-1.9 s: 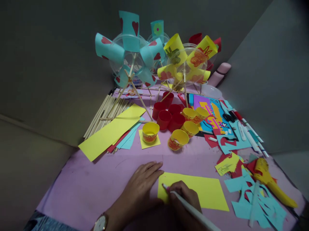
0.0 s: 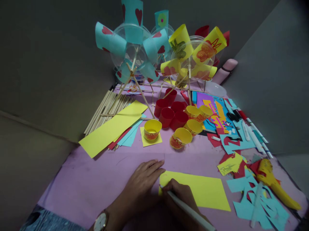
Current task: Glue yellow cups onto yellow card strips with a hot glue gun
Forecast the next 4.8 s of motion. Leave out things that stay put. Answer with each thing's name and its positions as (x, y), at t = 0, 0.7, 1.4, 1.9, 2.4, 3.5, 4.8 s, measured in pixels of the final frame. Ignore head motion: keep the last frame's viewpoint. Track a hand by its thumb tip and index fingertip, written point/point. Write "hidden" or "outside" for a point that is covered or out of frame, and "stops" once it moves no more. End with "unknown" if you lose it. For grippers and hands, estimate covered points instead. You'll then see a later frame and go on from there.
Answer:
white marker with pink tip: (187, 209) (198, 213) (206, 207) (203, 204) (192, 197) (205, 213) (195, 206)
left hand: (159, 189)/(165, 172) (159, 199)/(164, 172) (157, 199)/(165, 172) (157, 198)/(165, 172) (157, 199)/(164, 172) stops
right hand: (167, 192)/(164, 197) (172, 198)/(174, 205) (179, 190)/(183, 200) (179, 185)/(180, 191) (172, 180)/(172, 184) (180, 193)/(183, 200) (173, 182)/(173, 189)

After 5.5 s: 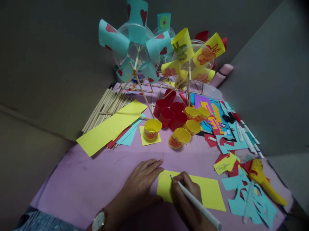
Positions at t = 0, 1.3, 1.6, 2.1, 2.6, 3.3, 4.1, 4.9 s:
white marker with pink tip: (195, 201) (193, 200) (199, 200) (203, 206) (201, 214) (192, 204) (188, 201) (183, 205)
left hand: (156, 198)/(164, 172) (155, 197)/(163, 172) (156, 197)/(163, 171) (154, 199)/(163, 170) (154, 199)/(162, 170) (155, 201)/(163, 171) (156, 198)/(163, 172) (157, 191)/(163, 171)
right hand: (175, 180)/(175, 187) (172, 180)/(172, 184) (177, 181)/(178, 187) (179, 188)/(181, 194) (175, 194)/(180, 201) (170, 184)/(171, 189) (168, 181)/(168, 187) (165, 189)/(164, 194)

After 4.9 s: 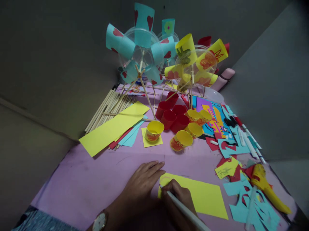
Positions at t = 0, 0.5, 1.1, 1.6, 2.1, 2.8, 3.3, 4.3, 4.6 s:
white marker with pink tip: (184, 209) (190, 217) (196, 219) (213, 197) (211, 192) (212, 195) stops
yellow paper cup with red drawing: (182, 141) (182, 141) (182, 141) (182, 141) (182, 141) (182, 191) (177, 191) (169, 188) (167, 186)
left hand: (158, 193)/(165, 173) (158, 204)/(165, 173) (155, 205)/(164, 173) (149, 194)/(163, 171) (168, 178)/(173, 159) (184, 219)/(187, 204) (175, 214)/(180, 196) (159, 195)/(167, 173) (159, 191)/(166, 169)
right hand: (167, 192)/(166, 198) (169, 201)/(171, 208) (174, 202)/(180, 213) (199, 176)/(196, 174) (202, 174)/(195, 170) stops

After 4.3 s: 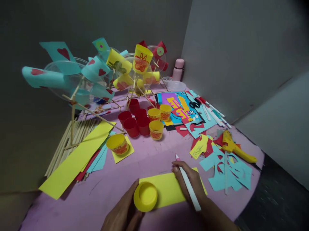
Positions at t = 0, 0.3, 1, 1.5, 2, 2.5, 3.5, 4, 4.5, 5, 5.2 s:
white marker with pink tip: (188, 184) (188, 183) (189, 184) (188, 184) (191, 200) (176, 209) (186, 209) (183, 216) (181, 213) (183, 208) (183, 207)
yellow paper cup with red drawing: (146, 196) (145, 195) (137, 189) (144, 145) (146, 147) stops
left hand: (137, 209)/(138, 183) (138, 204)/(137, 179) (130, 208)/(134, 202) (144, 156)/(145, 147) (146, 214)/(145, 184) (144, 209)/(145, 185) (142, 207)/(144, 186) (143, 209)/(144, 186) (142, 209)/(144, 185) stops
right hand: (175, 168)/(171, 166) (175, 167)/(171, 165) (175, 168)/(172, 167) (174, 169)/(172, 168) (165, 188)/(164, 189) (153, 193)/(156, 199) (159, 196)/(164, 207) (159, 204)/(164, 213) (158, 203)/(164, 212) (161, 196)/(166, 205) (161, 194)/(166, 203)

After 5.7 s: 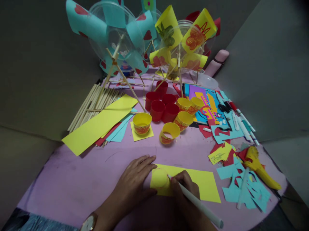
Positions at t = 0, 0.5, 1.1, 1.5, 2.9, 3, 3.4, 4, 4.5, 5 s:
white marker with pink tip: (195, 200) (194, 199) (196, 202) (196, 204) (191, 200) (188, 198) (186, 196) (203, 195) (206, 189) (207, 188)
yellow paper cup with red drawing: (169, 133) (169, 133) (169, 133) (169, 133) (169, 133) (169, 133) (169, 133) (169, 133) (172, 134) (173, 185)
left hand: (148, 186)/(156, 168) (148, 187)/(156, 168) (149, 187)/(156, 169) (148, 189)/(156, 169) (150, 187)/(156, 169) (150, 187)/(156, 169) (149, 188)/(155, 168) (152, 190)/(156, 168) (175, 140)/(178, 141) (166, 213)/(175, 201)
right hand: (173, 177)/(175, 186) (172, 177)/(175, 186) (173, 181)/(176, 190) (172, 186)/(178, 197) (167, 178)/(169, 187) (168, 176)/(169, 185) (166, 174)/(167, 182) (180, 174)/(181, 180) (187, 168)/(187, 173) (186, 167)/(186, 171)

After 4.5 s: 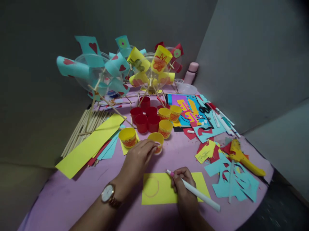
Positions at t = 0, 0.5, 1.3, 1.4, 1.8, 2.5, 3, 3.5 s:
white marker with pink tip: (193, 189) (195, 189) (193, 190) (193, 189) (192, 189) (187, 189) (182, 190) (187, 190)
yellow paper cup with red drawing: (155, 143) (154, 189) (152, 190) (151, 190) (151, 188) (150, 193) stops
left hand: (156, 148)/(160, 148) (147, 214)/(157, 204) (147, 201)/(144, 177) (145, 199)/(143, 176) (145, 197)/(141, 175) (147, 205)/(139, 180) (146, 202)/(144, 181) (143, 196)/(140, 178)
right hand: (174, 172)/(176, 177) (174, 172)/(176, 176) (171, 173)/(175, 177) (171, 173)/(175, 177) (172, 175)/(174, 177) (172, 176)/(175, 181) (167, 177)/(171, 181) (171, 173)/(173, 176)

